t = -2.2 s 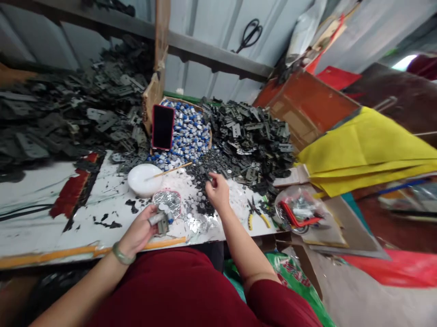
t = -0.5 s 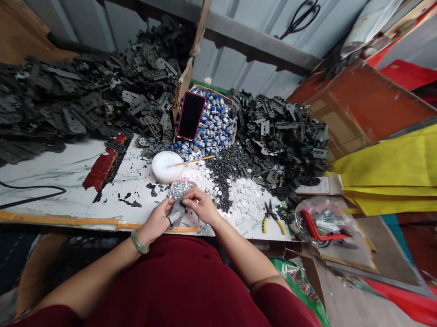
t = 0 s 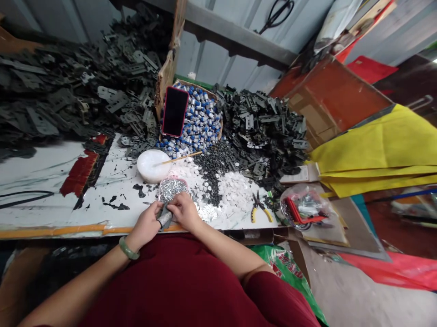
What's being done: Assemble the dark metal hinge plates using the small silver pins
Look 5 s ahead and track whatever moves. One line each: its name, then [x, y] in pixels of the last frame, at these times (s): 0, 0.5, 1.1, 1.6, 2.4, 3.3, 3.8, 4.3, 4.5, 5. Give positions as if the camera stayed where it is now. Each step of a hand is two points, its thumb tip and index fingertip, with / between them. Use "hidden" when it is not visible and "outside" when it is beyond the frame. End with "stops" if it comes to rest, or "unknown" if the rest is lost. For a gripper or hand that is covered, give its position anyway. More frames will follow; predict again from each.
dark metal hinge plate with barrel: [165, 219] [164, 213] [172, 225] [169, 231] [158, 232] [144, 202] [77, 239] hidden hidden hidden
dark metal hinge cover plate: [166, 213] [169, 215] [176, 218] [175, 224] [166, 222] [146, 200] [82, 235] hidden hidden hidden
dark metal hinge plate with barrel: hidden hidden hidden hidden hidden hidden hidden hidden [101, 147] [154, 204]
left hand: [167, 219]/[169, 207] [172, 206]/[173, 209] [175, 222]/[175, 216] [171, 222]/[170, 224] [167, 225]/[165, 223] [152, 196]/[149, 199] [82, 246]/[73, 239] [106, 145]/[92, 139] [106, 157]/[100, 144] [161, 199]/[159, 192]
right hand: [167, 205]/[170, 206] [204, 200]/[203, 201] [181, 204]/[182, 205] [173, 213]/[180, 216] [165, 230]/[171, 220] [139, 224]/[140, 211] [156, 203]/[153, 197] [175, 190]/[176, 186] [177, 190]/[176, 191] [174, 187]/[174, 189]

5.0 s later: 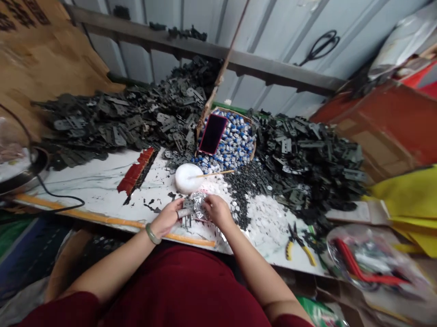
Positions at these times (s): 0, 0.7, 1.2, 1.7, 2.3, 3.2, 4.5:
dark metal hinge plate with barrel: [186, 215] [194, 220] [190, 220] [190, 217] [193, 218] [192, 224] [199, 230]
left hand: [194, 212]/[191, 205] [201, 216]/[198, 215] [197, 216]/[192, 215] [197, 214]/[192, 212] [199, 215]/[192, 213] [199, 223]/[193, 217] [206, 228]/[200, 222]
right hand: [204, 203]/[203, 204] [199, 207]/[201, 209] [202, 203]/[200, 202] [204, 208]/[201, 207] [204, 208]/[201, 202] [203, 215]/[202, 211] [206, 224]/[206, 225]

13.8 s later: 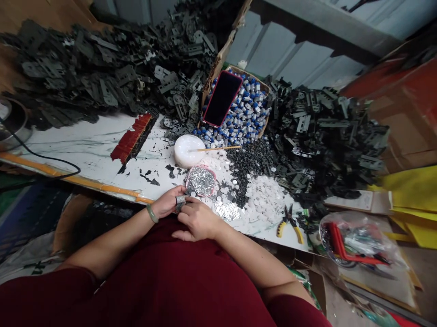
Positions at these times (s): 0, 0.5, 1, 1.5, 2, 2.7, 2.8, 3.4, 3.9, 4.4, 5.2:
dark metal hinge plate with barrel: [180, 203] [183, 200] [183, 202] [182, 203] [184, 207] [188, 204] [190, 203] [189, 196] [191, 202] [196, 204] [197, 202]
small blue and white plastic part: hidden hidden hidden hidden hidden [235, 141] [240, 141] [197, 193] [199, 204] [205, 207] [204, 206]
left hand: [191, 197]/[187, 193] [190, 202]/[188, 194] [192, 198]/[190, 194] [193, 199]/[189, 196] [194, 203]/[190, 200] [199, 203]/[196, 198] [200, 200]/[196, 197] [197, 198]/[188, 189] [201, 205]/[198, 195] [208, 207]/[202, 198] [203, 202]/[203, 193]
right hand: [170, 236]/[182, 223] [164, 241]/[173, 230] [220, 181]/[208, 191] [236, 183]/[235, 189] [248, 183]/[246, 185] [235, 140]/[235, 138] [235, 145]/[236, 143] [196, 194]/[196, 194] [253, 194]/[249, 194] [266, 188]/[263, 191] [208, 190]/[209, 194]

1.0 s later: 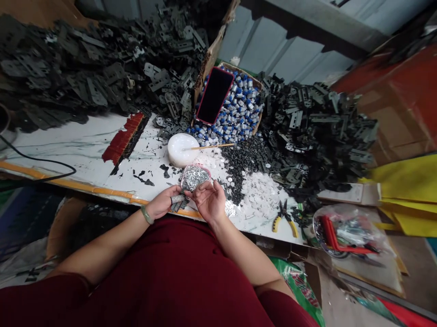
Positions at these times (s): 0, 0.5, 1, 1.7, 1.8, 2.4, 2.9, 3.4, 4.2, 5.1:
dark metal hinge plate with barrel: [178, 201] [178, 203] [179, 206] [183, 203] [185, 202] [184, 195] [187, 201] [192, 203] [192, 201] [180, 200]
small blue and white plastic part: hidden hidden hidden [229, 138] [234, 138] [192, 191] [195, 203] [200, 205] [200, 205] [189, 201]
left hand: [187, 197]/[186, 193] [188, 198]/[185, 195] [190, 202]/[185, 199] [194, 201]/[191, 197] [195, 199]/[192, 196] [192, 197]/[183, 188] [197, 203]/[193, 194] [203, 205]/[198, 196] [199, 200]/[199, 192] [190, 196]/[187, 190]
right hand: [215, 179]/[203, 190] [230, 180]/[230, 186] [243, 180]/[242, 182] [229, 138]/[229, 136] [230, 142]/[231, 140] [191, 193]/[191, 193] [249, 191]/[245, 190] [261, 185]/[258, 187] [204, 189]/[204, 192] [226, 136]/[223, 145]

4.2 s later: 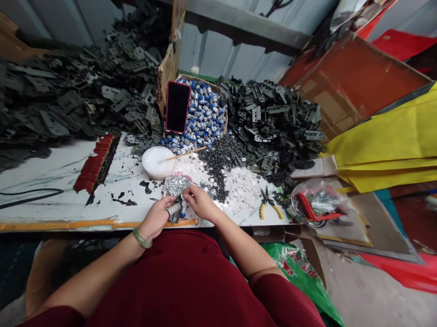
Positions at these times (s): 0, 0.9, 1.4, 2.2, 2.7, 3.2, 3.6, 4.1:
dark metal hinge plate with barrel: [175, 210] [162, 213] [143, 190] [155, 208] [168, 203] [171, 213] [175, 223] [164, 210]
dark metal hinge cover plate: hidden hidden hidden [241, 160] [181, 196] [177, 203] [178, 214] [170, 209]
thin wooden stick: [184, 153] [182, 152] [176, 163] [183, 158] stops
small blue and white plastic part: [183, 212] [171, 211] [155, 189] [164, 213] hidden hidden hidden hidden
left hand: [181, 208]/[180, 199] [171, 206]/[167, 200] [149, 183]/[149, 180] [165, 203]/[166, 198] [176, 197]/[171, 191] [181, 211]/[178, 198] [183, 221]/[182, 209] [172, 204]/[177, 202]
right hand: [184, 195]/[185, 198] [193, 141]/[194, 150] [197, 143]/[197, 149] [240, 162]/[241, 158] [186, 197]/[189, 199] [181, 202]/[185, 207] [184, 205]/[189, 212] [203, 191]/[200, 189]

